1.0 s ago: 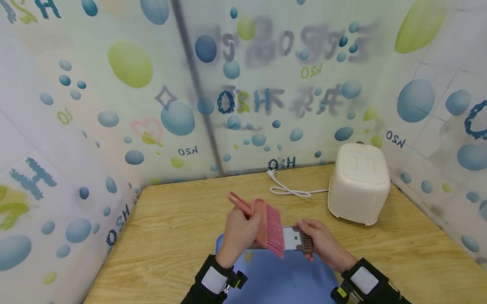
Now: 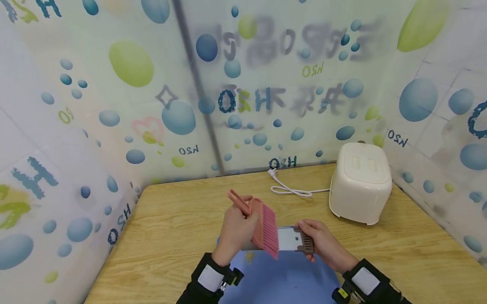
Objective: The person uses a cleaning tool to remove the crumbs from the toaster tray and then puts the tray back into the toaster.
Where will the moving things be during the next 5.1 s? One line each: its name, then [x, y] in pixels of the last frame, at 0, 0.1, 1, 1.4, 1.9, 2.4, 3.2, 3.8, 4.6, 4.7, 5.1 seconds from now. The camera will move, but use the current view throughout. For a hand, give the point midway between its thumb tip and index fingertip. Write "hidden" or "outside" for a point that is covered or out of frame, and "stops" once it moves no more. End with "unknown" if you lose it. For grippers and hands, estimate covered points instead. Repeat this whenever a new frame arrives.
pink hand brush: [259, 223] [259, 223] [253, 223] [249, 224] [245, 224] [242, 224] [238, 224] [235, 224] stops
left hand: [263, 203] [262, 203] [256, 204] [252, 204] [248, 204] [245, 206] [240, 206] [237, 205] stops

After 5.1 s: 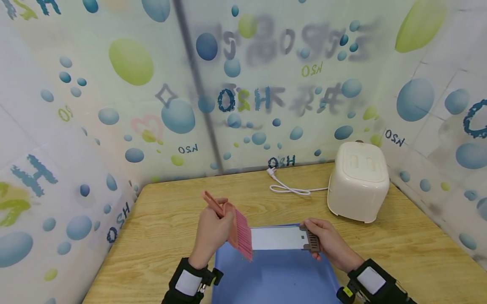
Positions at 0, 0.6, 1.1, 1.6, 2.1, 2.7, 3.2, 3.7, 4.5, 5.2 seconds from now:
pink hand brush: [234, 224] [233, 226] [232, 227] [231, 227] [228, 223] [238, 218] [250, 214] [265, 214] [275, 219] [268, 219]
left hand: [235, 205] [236, 207] [237, 207] [235, 207] [232, 204] [239, 197] [252, 192] [269, 190] [276, 195] [269, 196]

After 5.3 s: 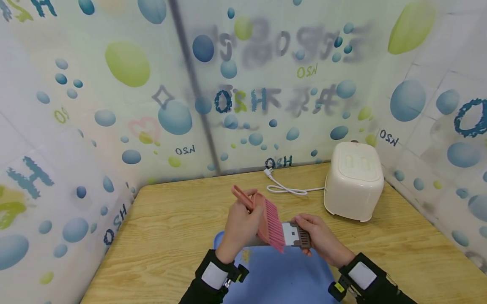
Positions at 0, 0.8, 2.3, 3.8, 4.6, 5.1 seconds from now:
pink hand brush: [264, 219] [260, 218] [245, 218] [230, 215] [229, 217] [229, 220]
left hand: [265, 196] [260, 195] [245, 198] [233, 194] [230, 197] [231, 199]

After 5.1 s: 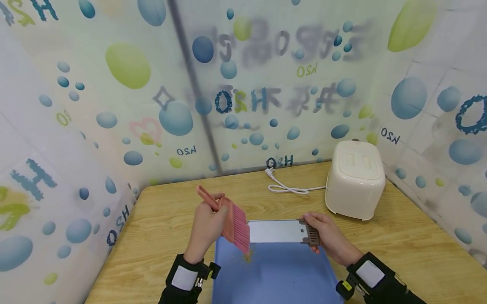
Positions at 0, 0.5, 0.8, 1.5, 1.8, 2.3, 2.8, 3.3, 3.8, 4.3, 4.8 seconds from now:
pink hand brush: [230, 220] [231, 222] [231, 223] [231, 224] [229, 222] [234, 212] [253, 209] [268, 212] [274, 215] [272, 217] [270, 218]
left hand: [232, 199] [233, 200] [234, 200] [233, 202] [232, 200] [236, 189] [251, 187] [266, 190] [272, 193] [271, 196] [269, 198]

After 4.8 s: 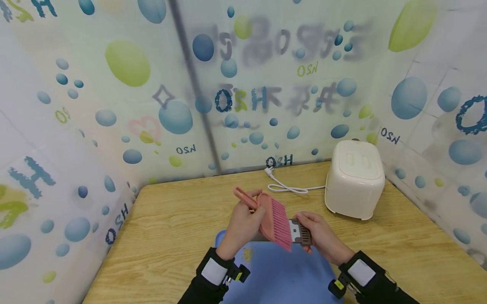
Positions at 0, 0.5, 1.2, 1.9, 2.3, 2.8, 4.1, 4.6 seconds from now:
pink hand brush: [269, 217] [264, 218] [258, 218] [254, 218] [251, 217] [248, 217] [241, 217] [238, 217]
left hand: [269, 197] [263, 197] [257, 198] [253, 198] [250, 198] [247, 198] [240, 198] [237, 198]
right hand: [299, 217] [302, 216] [305, 217] [305, 216] [306, 217] [307, 217] stops

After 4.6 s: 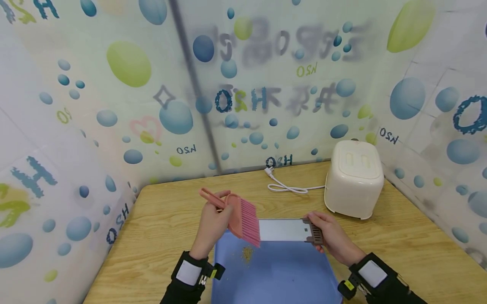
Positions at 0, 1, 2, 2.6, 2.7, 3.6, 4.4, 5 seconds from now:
pink hand brush: [238, 216] [232, 220] [228, 219] [242, 206] [246, 205] [271, 210] [270, 214] [266, 216]
left hand: [237, 197] [232, 200] [229, 199] [240, 186] [244, 186] [269, 189] [269, 193] [265, 195]
right hand: [310, 216] [311, 216] [314, 215] [307, 215] [306, 215] [297, 217] stops

